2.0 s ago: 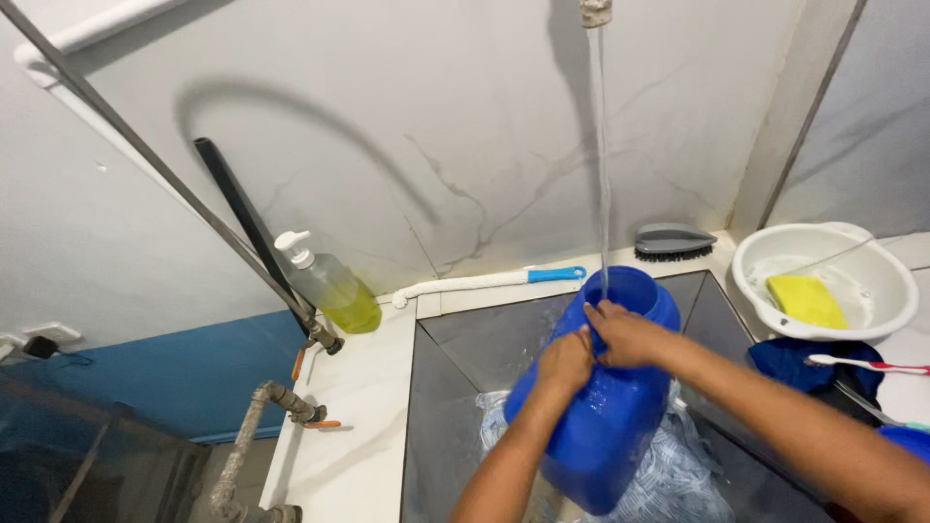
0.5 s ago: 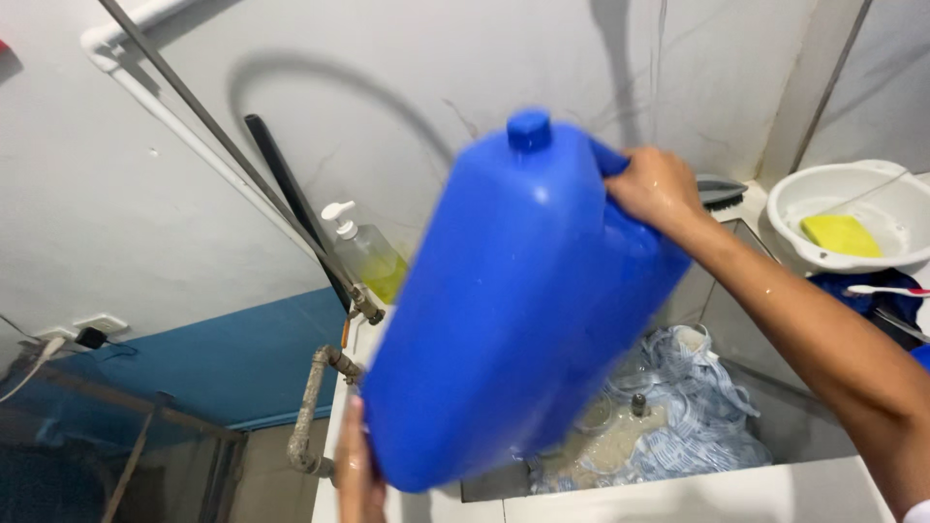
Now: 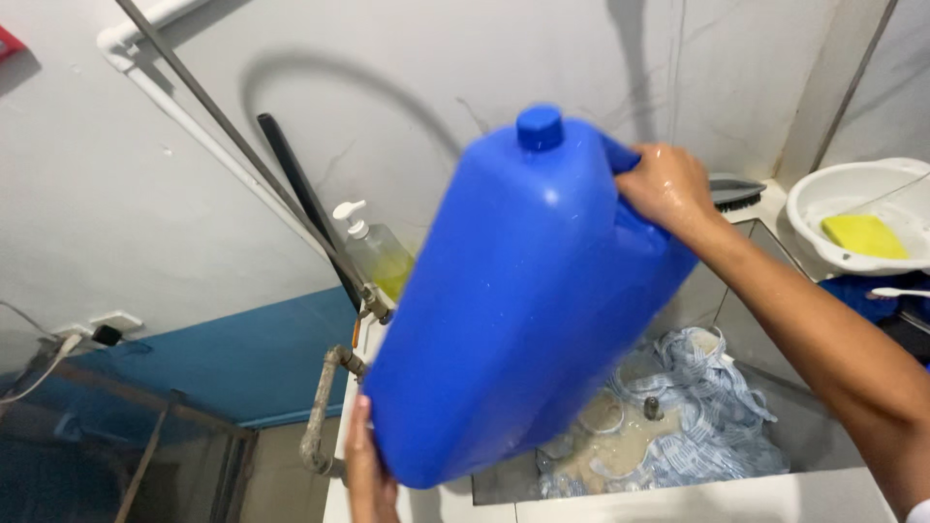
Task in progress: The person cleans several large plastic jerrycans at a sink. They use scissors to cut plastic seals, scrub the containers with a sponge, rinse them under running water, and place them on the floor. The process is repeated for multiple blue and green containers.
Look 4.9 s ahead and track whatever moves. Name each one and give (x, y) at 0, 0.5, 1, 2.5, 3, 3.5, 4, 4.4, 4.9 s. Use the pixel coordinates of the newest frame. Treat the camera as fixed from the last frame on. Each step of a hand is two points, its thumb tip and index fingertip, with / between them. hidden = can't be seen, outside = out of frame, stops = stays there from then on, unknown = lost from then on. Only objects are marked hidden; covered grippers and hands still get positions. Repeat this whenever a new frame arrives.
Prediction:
blue plastic jerrycan: (520, 302) (520, 293) (615, 304) (716, 278) (721, 281) (723, 282) (698, 228) (721, 242) (659, 382)
left hand: (368, 402)/(381, 389) (366, 404)/(380, 389) (418, 303)/(417, 284) (344, 368)/(338, 364) (358, 375)/(342, 373) (405, 385)/(386, 379) (420, 334)/(434, 319) (401, 334)/(399, 327) (635, 352)/(628, 331)
right hand: (615, 176)/(627, 170) (612, 173)/(623, 166) (666, 277)/(672, 283) (661, 341)/(663, 336) (661, 345)/(665, 337) (659, 349)/(664, 338) (649, 329)/(652, 316) (743, 311)/(755, 294) (657, 338)/(648, 294)

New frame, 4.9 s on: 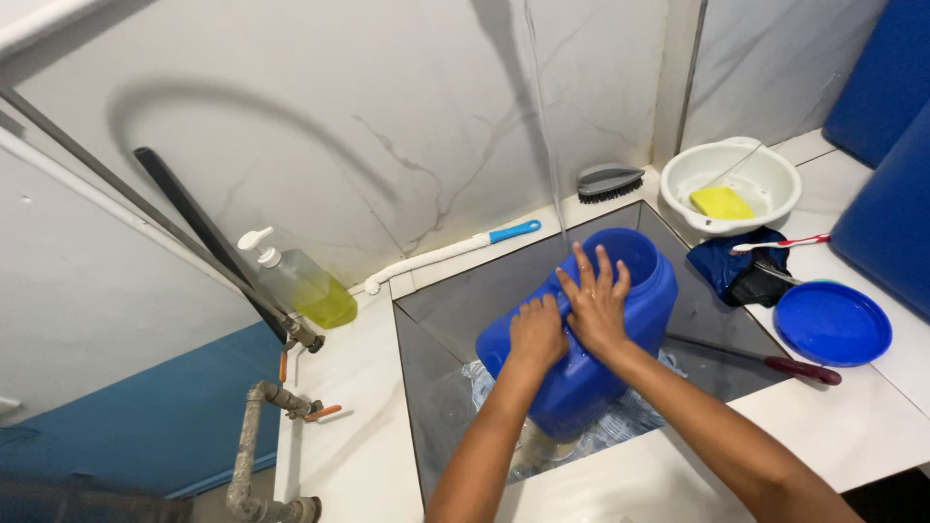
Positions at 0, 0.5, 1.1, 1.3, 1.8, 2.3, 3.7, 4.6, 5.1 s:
blue plastic jerrycan: (584, 349) (560, 329) (509, 401) (463, 415) outside outside outside outside outside
round blue lid: (831, 324) (831, 304) (566, 238) (539, 255) (517, 324) outside outside outside outside
left hand: (559, 325)/(549, 307) (522, 319)/(511, 304) (457, 429)/(452, 434) (383, 466)/(377, 480) outside outside outside outside outside
right hand: (576, 309)/(561, 269) (766, 315)/(789, 302) (580, 280)/(554, 275) (562, 287)/(537, 280) (496, 292)/(497, 277) outside outside outside outside

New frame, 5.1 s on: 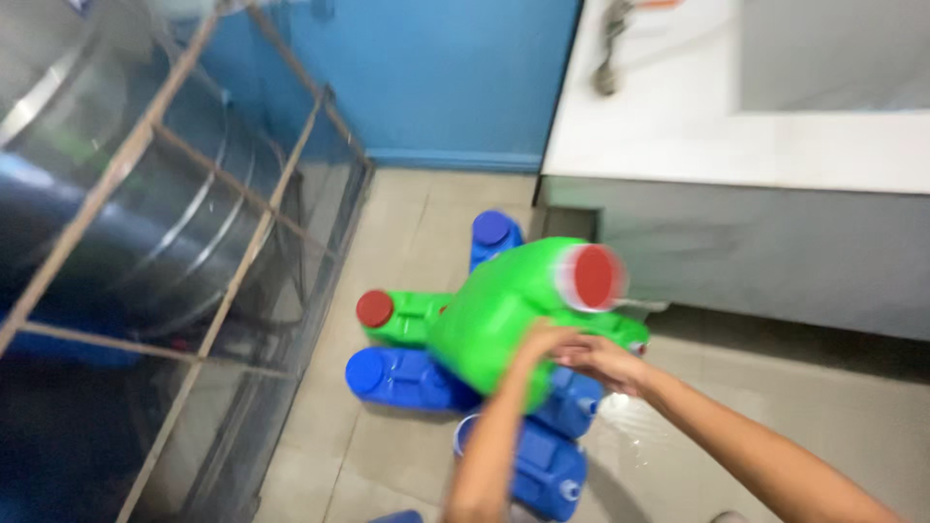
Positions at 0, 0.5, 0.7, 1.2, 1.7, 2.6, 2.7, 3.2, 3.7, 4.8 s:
large green jerrycan with red lid: (516, 317) (817, 166) outside outside outside outside outside outside (877, 53) (880, 69)
large plastic lid seal: (567, 278) outside outside outside outside outside outside outside outside hidden
small plastic cap seal: hidden hidden hidden (881, 29) (886, 92) (885, 108) (888, 109) (868, 89) hidden (901, 79)
left hand: (581, 329)/(570, 341) (692, 68)/(656, 16) outside outside outside outside outside outside (812, 55)/(791, 52) (842, 5)/(843, 20)
right hand: (577, 356)/(570, 347) outside outside outside outside outside outside outside outside outside

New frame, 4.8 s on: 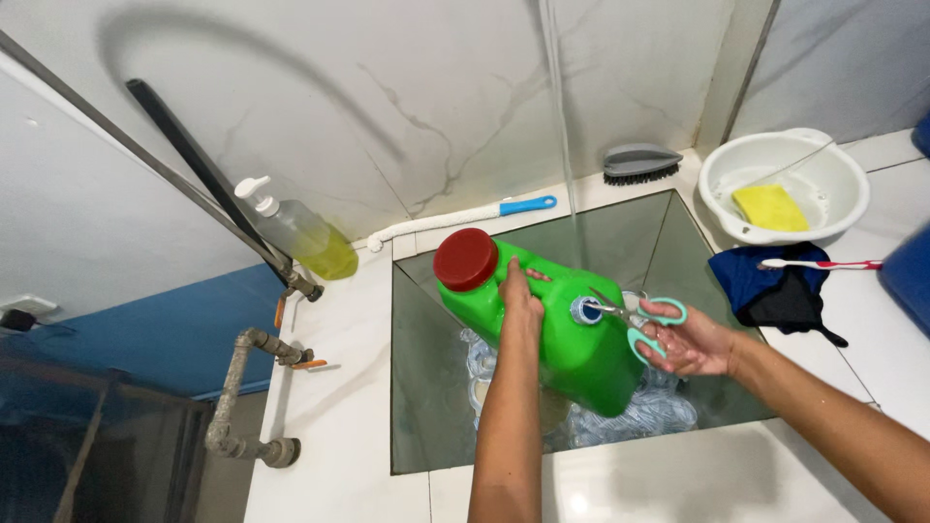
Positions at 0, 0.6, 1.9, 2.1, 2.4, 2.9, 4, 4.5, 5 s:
large green jerrycan with red lid: (552, 323) (540, 327) (556, 322) (546, 326) (528, 334) (541, 315) (567, 327) (570, 334) (549, 315)
mint-handled scissors: (639, 321) (602, 309) (637, 277) (613, 293) (644, 322) (831, 322) (817, 301) stops
yellow sponge: (770, 208) (770, 208) (770, 208) (770, 208) (770, 208) (770, 208) (542, 239) hidden hidden
small plastic cap seal: (586, 311) (581, 313) (599, 328) (598, 313) (624, 311) hidden hidden hidden hidden
left hand: (513, 257)/(522, 265) (509, 271)/(516, 274) (531, 266)/(535, 271) (521, 267)/(526, 272) (487, 274)/(503, 277) (537, 242)/(537, 247) (565, 301)/(542, 294) (570, 326)/(540, 319) (517, 291)/(497, 300)
right hand: (645, 301)/(646, 349) (590, 311)/(615, 334) (637, 283)/(639, 265) (617, 313)/(612, 300) (653, 335)/(656, 325) (839, 329)/(843, 327) (547, 262)/(537, 249) (563, 266)/(571, 262) (517, 346)/(510, 332)

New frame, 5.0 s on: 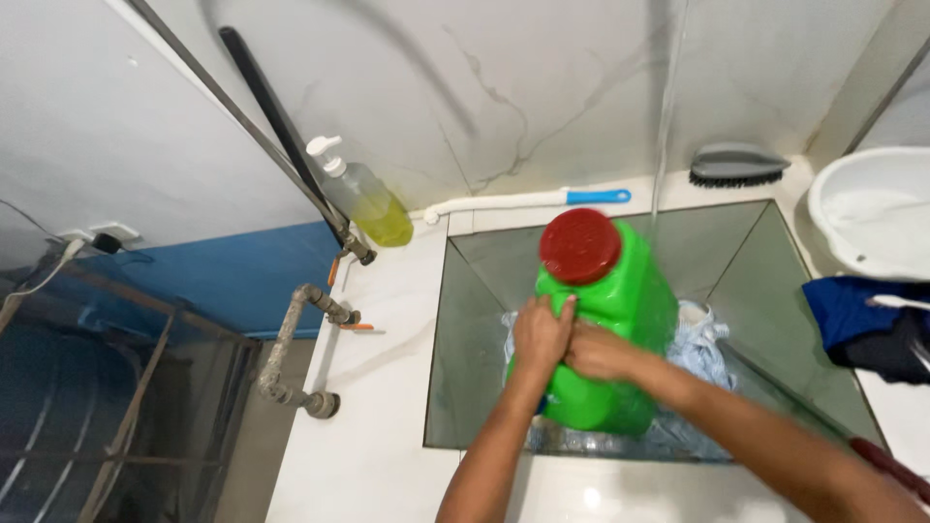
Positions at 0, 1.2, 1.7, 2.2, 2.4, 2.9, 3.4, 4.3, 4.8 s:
large green jerrycan with red lid: (599, 327) (565, 342) (563, 332) (562, 332) (561, 331) (573, 337) (583, 321) (575, 329) (573, 344)
yellow sponge: hidden (573, 259) (600, 270) (626, 282) (576, 319) (637, 291) (638, 299) (589, 234) (653, 303)
left hand: (569, 297)/(545, 302) (506, 305)/(490, 314) (492, 300)/(476, 312) (490, 302)/(474, 314) (487, 301)/(489, 321) (518, 317)/(512, 326) (555, 272)/(543, 262) (542, 280)/(528, 282) (514, 289)/(504, 299)
right hand: (559, 353)/(553, 336) (579, 295)/(579, 282) (593, 292)/(602, 267) (606, 296)/(615, 273) (572, 343)/(574, 313) (633, 284)/(622, 289) (625, 303)/(631, 293) (591, 247)/(587, 237) (620, 311)/(629, 300)

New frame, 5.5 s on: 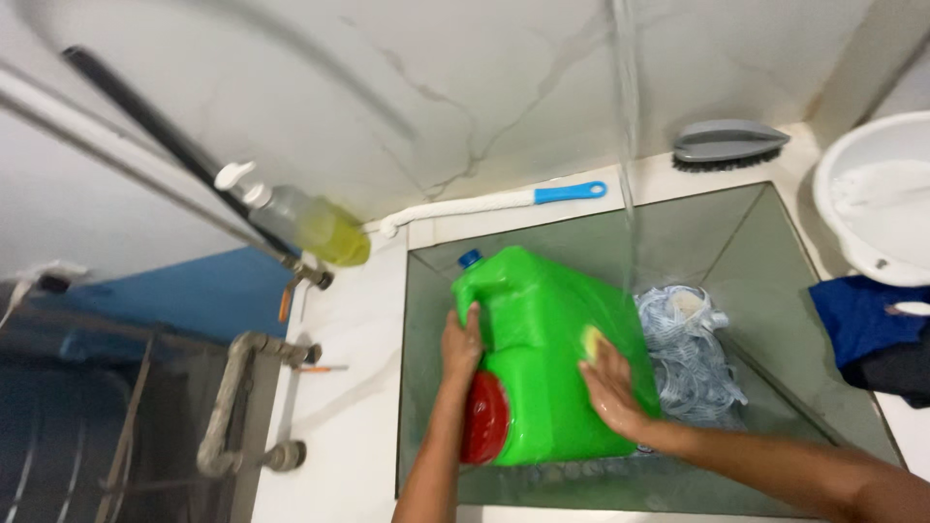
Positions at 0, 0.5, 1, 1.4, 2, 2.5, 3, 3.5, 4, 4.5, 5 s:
large green jerrycan with red lid: (549, 363) (550, 368) (575, 373) (621, 368) (625, 339) (643, 344) (613, 357) (557, 373) (616, 345) (615, 359) (628, 369)
yellow sponge: (593, 343) (517, 380) (717, 261) outside stops
left hand: (472, 306)/(465, 316) (487, 305)/(470, 300) (530, 310)/(512, 301) (621, 280)/(585, 283) (620, 268)/(619, 263) (649, 270)/(648, 247) (599, 294)/(582, 275) (508, 343)/(495, 335) (614, 278)/(592, 254) (606, 313)/(595, 298) (603, 319)/(600, 312)
right hand: (581, 360)/(592, 335) (539, 379)/(524, 365) (735, 250)/(723, 234) (839, 230)/(824, 204) (598, 207)/(583, 222) (598, 208)/(592, 221) (606, 210)/(602, 226) (608, 220)/(614, 236) (596, 200)/(580, 224) (633, 283)/(654, 232) (623, 293)/(648, 289)

